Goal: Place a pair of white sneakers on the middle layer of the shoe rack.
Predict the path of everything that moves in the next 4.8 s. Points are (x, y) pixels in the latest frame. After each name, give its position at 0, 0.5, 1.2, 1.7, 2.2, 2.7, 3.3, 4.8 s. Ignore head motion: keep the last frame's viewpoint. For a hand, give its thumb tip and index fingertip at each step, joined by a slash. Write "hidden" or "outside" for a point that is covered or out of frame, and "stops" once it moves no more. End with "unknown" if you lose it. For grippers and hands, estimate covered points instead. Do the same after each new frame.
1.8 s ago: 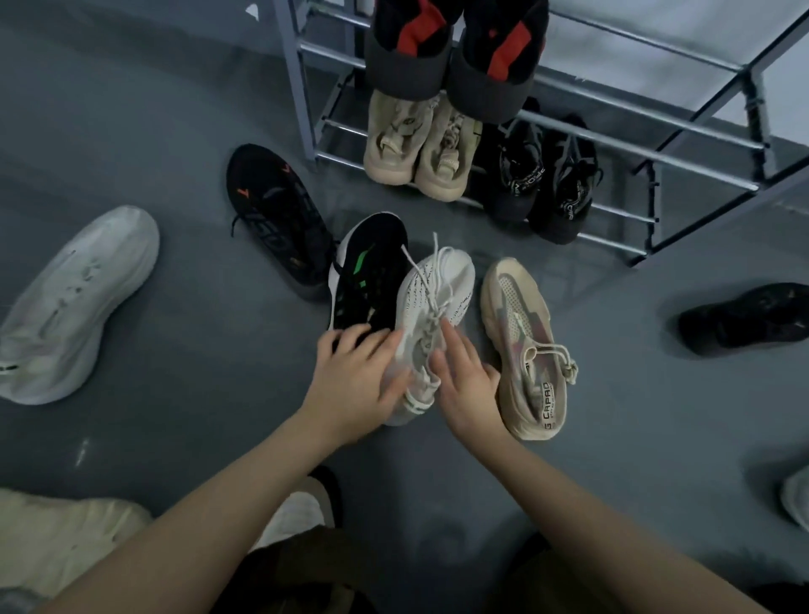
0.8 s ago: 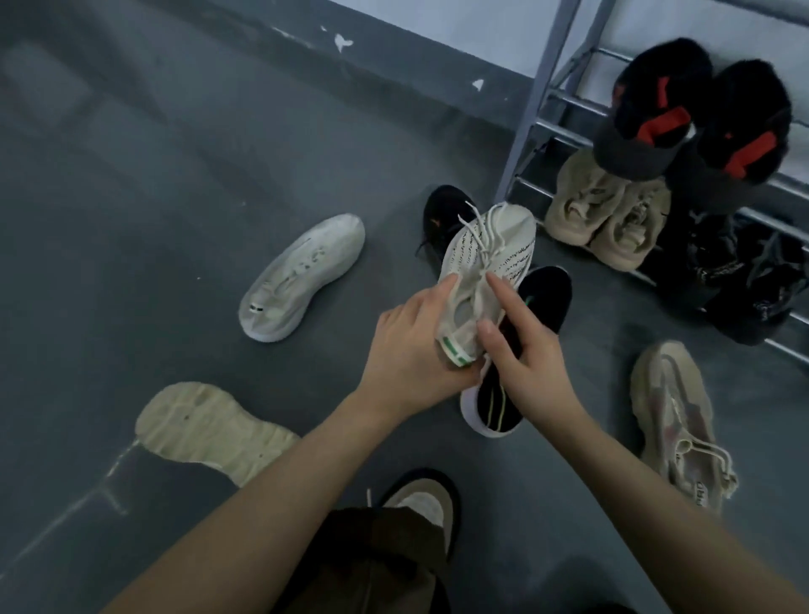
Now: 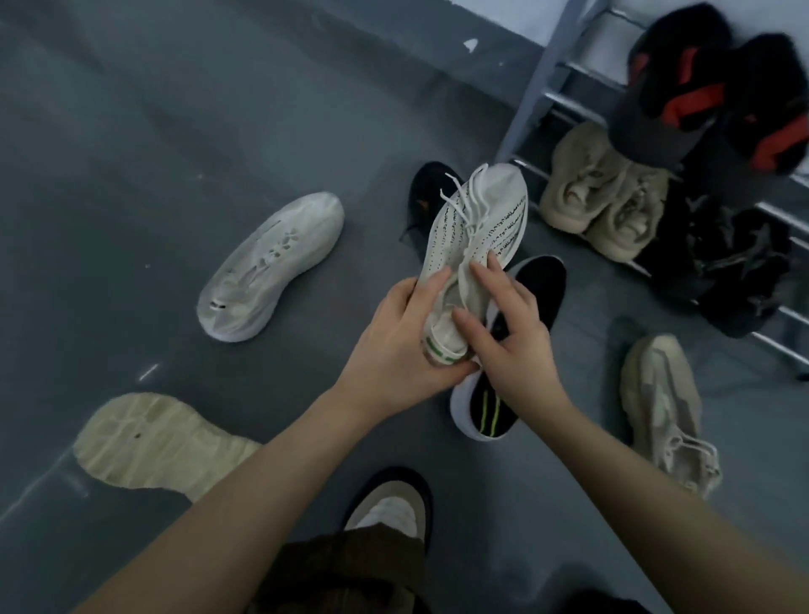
white perforated sneaker with loose laces: (470, 260) outside outside outside outside outside outside (559, 398)
white sneaker with printed text: outside outside outside outside outside outside outside (683, 348)
left hand: (482, 365)/(447, 271) outside outside outside outside (768, 597)/outside outside (549, 390)/(534, 341)
right hand: (455, 312)/(474, 259) outside outside outside outside outside outside (615, 411)/(644, 368)

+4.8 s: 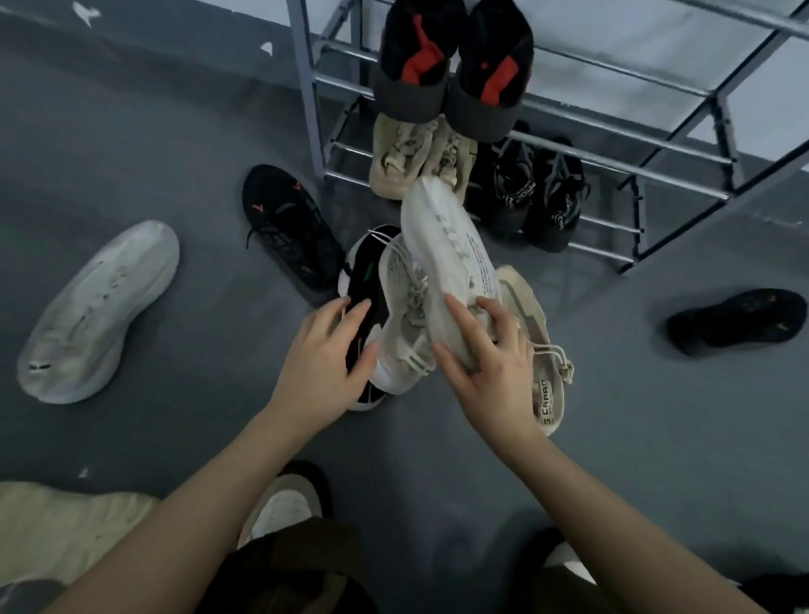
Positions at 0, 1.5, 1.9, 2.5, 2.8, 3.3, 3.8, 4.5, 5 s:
white sneaker with printed text: (451, 266) (328, 194) (517, 240) (533, 283) (540, 280) (606, 258) (756, 162) (683, 84) (666, 93)
white sneaker with printed text: (99, 310) (211, 226) (419, 236) (466, 292) (473, 291) (534, 269) (653, 162) (609, 62) (598, 77)
left hand: (377, 340)/(365, 302) (270, 269)/(222, 232) (438, 276)/(407, 232) (449, 379)/(447, 287) (467, 350)/(463, 278) (522, 320)/(506, 260) (619, 245)/(606, 170) (618, 111)/(620, 70) (594, 140)/(595, 123)
right hand: (436, 339)/(450, 295) (332, 277)/(338, 230) (497, 305)/(513, 267) (501, 362)/(554, 309) (511, 352)/(549, 310) (573, 333)/(594, 289) (682, 259)/(733, 204) (639, 135)/(670, 104) (631, 145)/(642, 118)

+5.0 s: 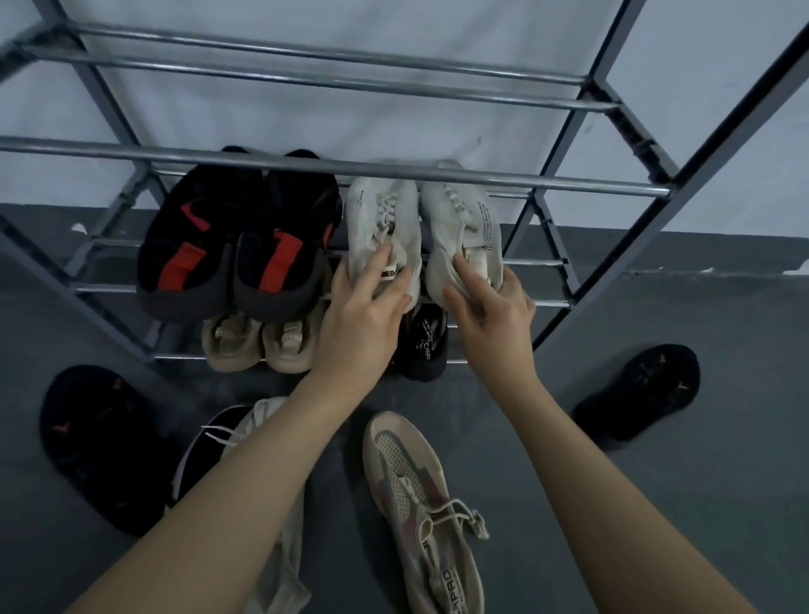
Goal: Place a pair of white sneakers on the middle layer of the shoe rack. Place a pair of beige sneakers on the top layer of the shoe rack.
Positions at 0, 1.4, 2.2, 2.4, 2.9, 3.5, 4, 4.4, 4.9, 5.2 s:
white perforated sneaker with loose laces: (272, 506) (272, 506) (272, 506) (272, 506) (272, 506) (272, 506) (321, 522) (321, 493) (277, 479) (258, 497)
beige mesh sneaker: outside outside outside outside outside (48, 579) (340, 495) (345, 494) outside outside
left hand: (405, 295)/(406, 271) outside outside outside outside (63, 560)/outside (315, 481)/(311, 428) (306, 547)/(294, 496) (236, 523)/(217, 468) (204, 546)/(193, 488)
right hand: (447, 289)/(453, 256) outside outside outside outside outside/(104, 563) (370, 548)/(373, 483) (362, 545)/(371, 485) (373, 531)/(360, 506) (306, 592)/(342, 509)

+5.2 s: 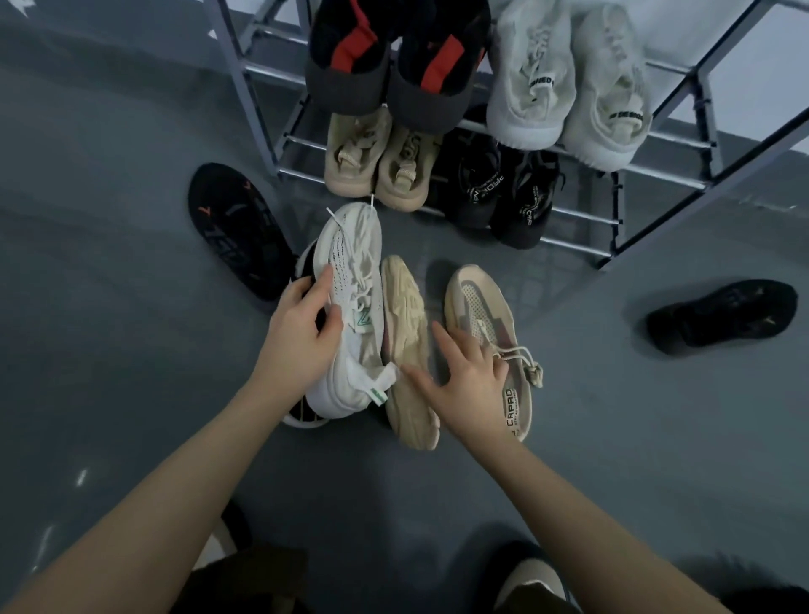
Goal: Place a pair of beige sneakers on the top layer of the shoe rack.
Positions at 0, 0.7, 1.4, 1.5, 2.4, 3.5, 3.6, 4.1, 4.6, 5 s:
white perforated sneaker with loose laces: (350, 310) (342, 329) stops
beige mesh sneaker: (493, 344) (500, 348) (504, 358) (497, 353) (560, 341) (677, 133) (737, 16) outside outside outside
beige mesh sneaker: (408, 351) (453, 344) (483, 327) (469, 320) (503, 316) (501, 115) outside hidden outside outside
left hand: (336, 304)/(330, 260) (455, 413)/(442, 361) (467, 397)/(468, 346) (451, 395)/(462, 351) (484, 400)/(485, 341) (500, 242)/(497, 154) (508, 168)/(496, 55) outside outside outside
right hand: (404, 362)/(435, 319) (485, 370)/(477, 351) (483, 423)/(505, 369) (470, 427)/(497, 365) (509, 398)/(543, 356) (588, 261)/(616, 185) (612, 194)/(647, 101) outside outside outside

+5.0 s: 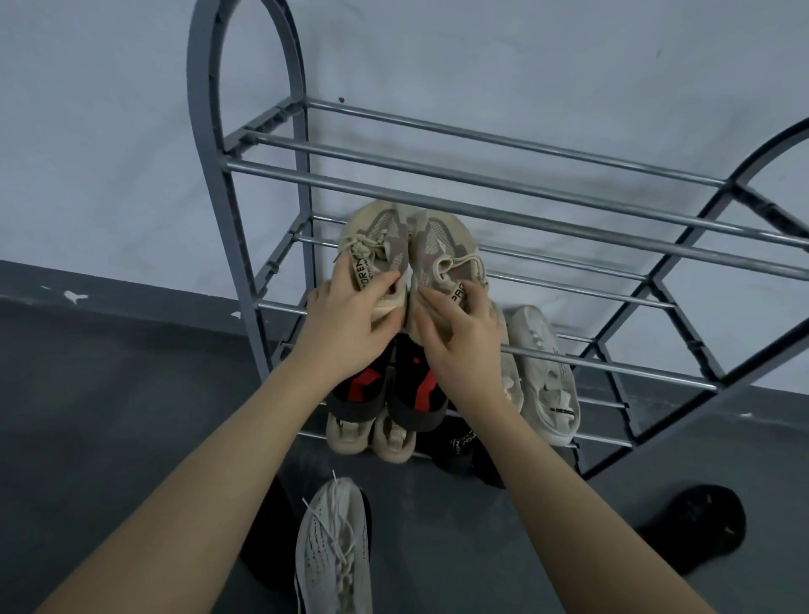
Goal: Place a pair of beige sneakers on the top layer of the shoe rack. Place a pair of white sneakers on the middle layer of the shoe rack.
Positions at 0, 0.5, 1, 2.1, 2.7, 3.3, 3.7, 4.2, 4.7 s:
beige mesh sneaker: (446, 268) (447, 268) (485, 300) hidden hidden hidden hidden hidden hidden
beige mesh sneaker: (374, 257) (376, 257) (397, 288) hidden hidden hidden hidden hidden hidden
left hand: (403, 308)/(398, 272) (394, 306)/(398, 269) (511, 400)/(486, 351) outside outside outside outside outside outside
right hand: (421, 306)/(420, 289) (418, 303)/(417, 284) (558, 408)/(559, 370) outside outside outside outside outside outside

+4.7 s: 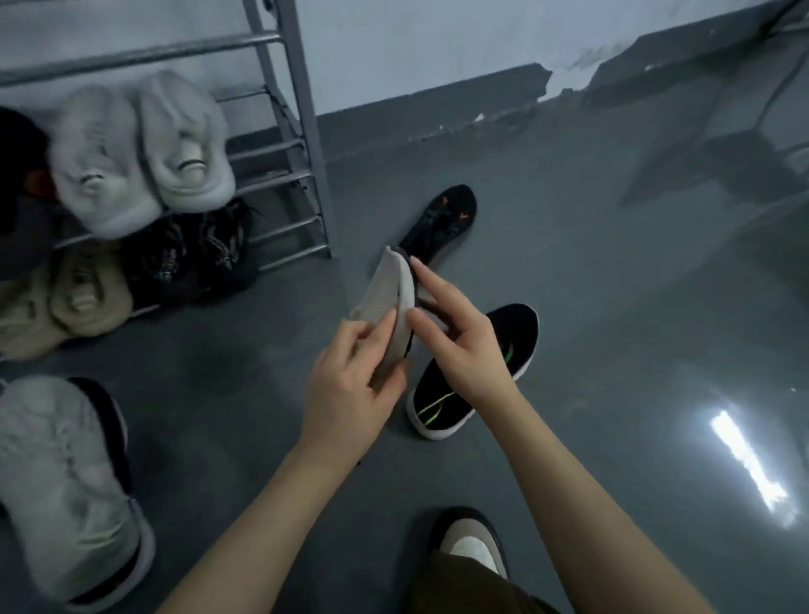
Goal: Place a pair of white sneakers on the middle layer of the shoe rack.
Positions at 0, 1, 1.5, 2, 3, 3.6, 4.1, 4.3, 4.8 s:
white perforated sneaker with loose laces: (61, 481) (61, 481) (61, 481) (61, 481) (52, 467) (219, 399) (228, 399) (211, 391) (39, 315)
white perforated sneaker with black sole: (386, 317) (264, 328) (118, 393) (136, 433) (110, 453) (226, 393) (248, 382) (202, 397) hidden
left hand: (405, 359)/(395, 307) (331, 399)/(289, 350) (249, 418)/(229, 391) (191, 453)/(174, 419) (138, 512)/(77, 470) (267, 456)/(232, 409) (273, 462)/(255, 419) (259, 451)/(242, 411) (130, 418)/(93, 350)
right hand: (409, 311)/(412, 261) (347, 337)/(342, 311) (244, 377)/(242, 350) (238, 432)/(264, 381) (241, 479)/(228, 426) (319, 429)/(309, 384) (322, 438)/(314, 387) (301, 420)/(301, 373) (197, 390)/(181, 306)

